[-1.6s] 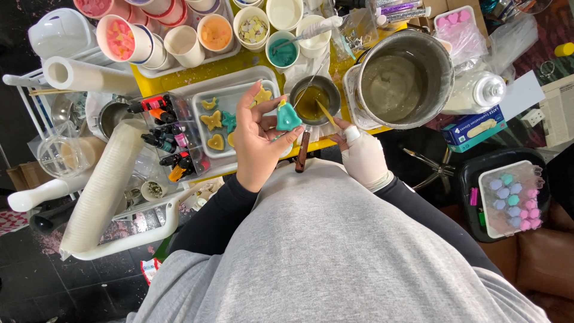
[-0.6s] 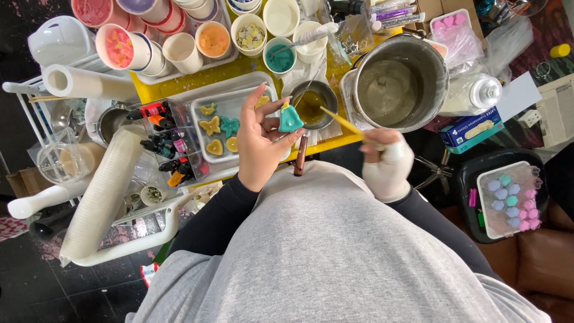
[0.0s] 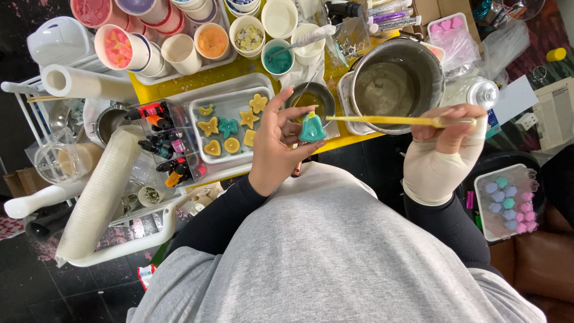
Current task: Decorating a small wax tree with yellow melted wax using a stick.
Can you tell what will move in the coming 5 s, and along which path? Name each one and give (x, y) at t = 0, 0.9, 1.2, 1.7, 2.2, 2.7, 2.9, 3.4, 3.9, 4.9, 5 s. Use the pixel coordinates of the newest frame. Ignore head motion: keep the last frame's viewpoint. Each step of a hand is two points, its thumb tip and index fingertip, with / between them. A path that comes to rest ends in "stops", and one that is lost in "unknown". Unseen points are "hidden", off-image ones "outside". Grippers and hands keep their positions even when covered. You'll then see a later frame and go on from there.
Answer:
yellow stick: (395, 120) (379, 125) (382, 123) (380, 126) (383, 122) (385, 125) (387, 123) (390, 126) stops
right hand: (469, 127)/(447, 123) (439, 125)/(424, 122) (443, 126)/(428, 121) (439, 130)/(424, 126) (441, 127)/(428, 123) (441, 131)/(429, 126) (442, 128)/(431, 122) (446, 133)/(435, 127) (445, 134)/(436, 128) (448, 131)/(438, 125) (450, 132)/(439, 127)

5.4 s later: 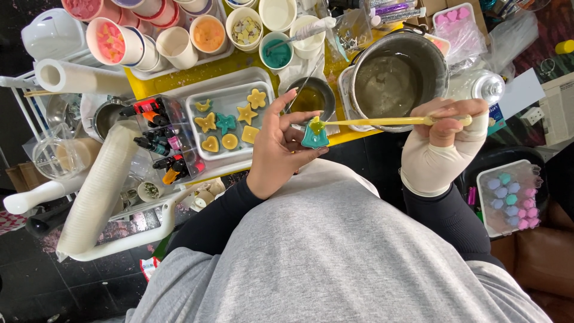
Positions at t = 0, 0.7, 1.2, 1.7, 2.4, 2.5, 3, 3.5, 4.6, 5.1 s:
yellow stick: (395, 121) (394, 118) (385, 121) (380, 130) (385, 127) (383, 129) (382, 126) (386, 127) (378, 136) (385, 130)
right hand: (454, 128)/(443, 122) (453, 123)/(441, 119) (436, 133)/(430, 122) (426, 147)/(425, 132) (434, 141)/(431, 128) (432, 143)/(429, 130) (427, 139)/(428, 126) (436, 143)/(436, 128) (412, 160)/(422, 139) (422, 154)/(432, 132)

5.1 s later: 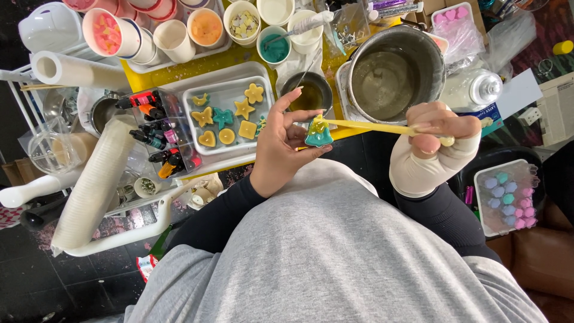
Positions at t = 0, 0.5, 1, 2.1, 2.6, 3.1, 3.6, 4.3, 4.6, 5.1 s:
teal wax tree with yellow top: (318, 132) (316, 131) (308, 127) (241, 124) (229, 135) (223, 137) (222, 132) stops
yellow stick: (386, 128) (399, 131) (396, 124) (329, 104) (265, 79) (257, 79) (287, 119) (252, 96) (276, 96) (308, 123)
small steel saucepan with wooden handle: (308, 93) (308, 93) (308, 93) (308, 93) (308, 93) (308, 93) (308, 93) (308, 93) (308, 93) (297, 99)
thin metal stirring spoon: (301, 80) (301, 80) (301, 80) (301, 80) (284, 85) (289, 84) (278, 123) (281, 122) stops
left hand: (325, 147)/(299, 92) (324, 145)/(296, 91) (317, 141)/(287, 90) (254, 136)/(216, 96) (241, 145)/(204, 107) (234, 147)/(199, 109) (235, 142)/(197, 102) (235, 142)/(197, 103) (237, 142)/(198, 100) (237, 143)/(202, 99)
right hand: (423, 153)/(433, 131) (450, 150)/(456, 138) (446, 148)/(453, 134) (332, 134)/(326, 139) (270, 113)/(286, 114) (277, 113)/(285, 111) (284, 150)/(293, 149) (274, 126)/(280, 125) (281, 129)/(297, 129) (282, 156)/(291, 155)

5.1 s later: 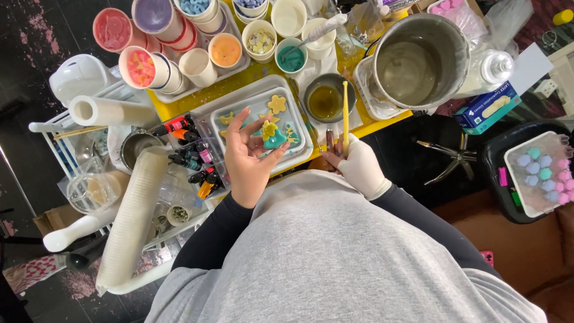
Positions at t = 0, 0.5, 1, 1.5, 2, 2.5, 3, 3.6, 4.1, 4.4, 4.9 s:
teal wax tree with yellow top: (273, 136) (271, 136) (309, 122) (333, 117) (338, 112) (368, 106) (452, 118) (451, 114) (442, 116) (450, 119) (450, 117)
yellow stick: (346, 119) (418, 110) (453, 84) (437, 71) (432, 70) (504, 38) outside outside outside (491, 16) (479, 27)
small steel saucepan with wooden handle: (328, 99) (359, 72) (438, 53) (447, 61) (447, 64) (439, 57) stops
left hand: (285, 146)/(250, 110) (283, 146)/(247, 108) (321, 132)/(288, 93) (346, 125)/(309, 92) (350, 122)/(316, 83) (377, 120)/(349, 67) (458, 141)/(444, 60) (458, 137)/(437, 55) (446, 132)/(401, 37) (451, 136)/(408, 33) (449, 137)/(414, 29)
right hand: (324, 154)/(332, 152) (354, 158)/(381, 157) (381, 118)/(405, 125) (377, 104)/(400, 113) (383, 104)/(402, 117) (494, 87)/(471, 100) (472, 69)/(498, 58) (449, 66)/(485, 53) (450, 74)/(490, 51) (438, 100)/(473, 62) (429, 96)/(463, 68)

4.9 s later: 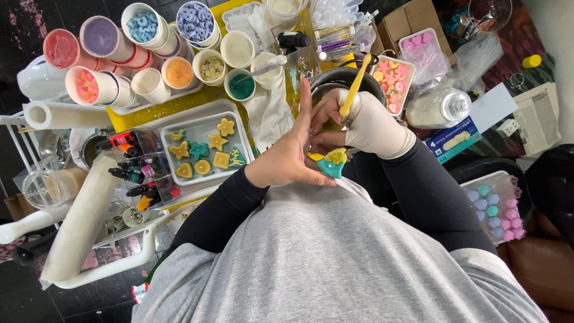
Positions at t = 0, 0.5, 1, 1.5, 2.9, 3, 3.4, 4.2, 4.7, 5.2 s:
teal wax tree with yellow top: (333, 164) (331, 163) (322, 163) (316, 159) (312, 185) (321, 180) (325, 179) (319, 178) (322, 183) (306, 152)
yellow stick: (356, 84) (372, 96) (367, 62) (372, 58) (372, 55) (372, 52) (386, 50) (342, 93) (392, 50) (353, 58)
left hand: (333, 182)/(300, 79) (332, 180)/(299, 79) (326, 175)/(280, 86) (323, 177)/(279, 86) (316, 206)/(325, 137) (322, 200)/(337, 147) (329, 194)/(349, 153) (322, 199)/(336, 134) (320, 203)/(344, 152) (316, 169)/(300, 106)
right hand: (318, 142)/(343, 120) (318, 144)/(336, 128) (332, 109)/(354, 104) (333, 113)/(357, 99) (332, 109)/(352, 101) (342, 99)/(358, 98) (329, 106)/(355, 96) (297, 140)/(313, 130) (329, 110)/(353, 99) (336, 103)/(349, 100)

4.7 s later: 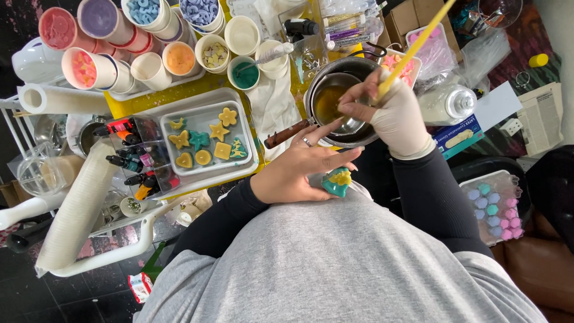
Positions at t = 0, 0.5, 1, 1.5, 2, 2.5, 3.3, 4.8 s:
teal wax tree with yellow top: (337, 182) (321, 150) (314, 139) (295, 130) (293, 131) (295, 132) stops
yellow stick: (414, 48) (371, 55) (370, 65) (363, 107) (358, 107) (357, 106) (357, 107) (367, 103)
left hand: (333, 202)/(362, 151) (330, 168)/(319, 103) (318, 156)/(309, 101) (307, 146)/(285, 96) (304, 147)/(281, 94) (305, 148)/(282, 95) (307, 149)/(285, 97) (309, 149)/(289, 98)
right hand: (346, 107)/(371, 97) (351, 101)/(365, 99) (379, 104)/(395, 94) (397, 119)/(398, 109) (380, 120)/(390, 113) (380, 113)/(387, 104) (384, 115)/(386, 111) (399, 114)/(388, 100)

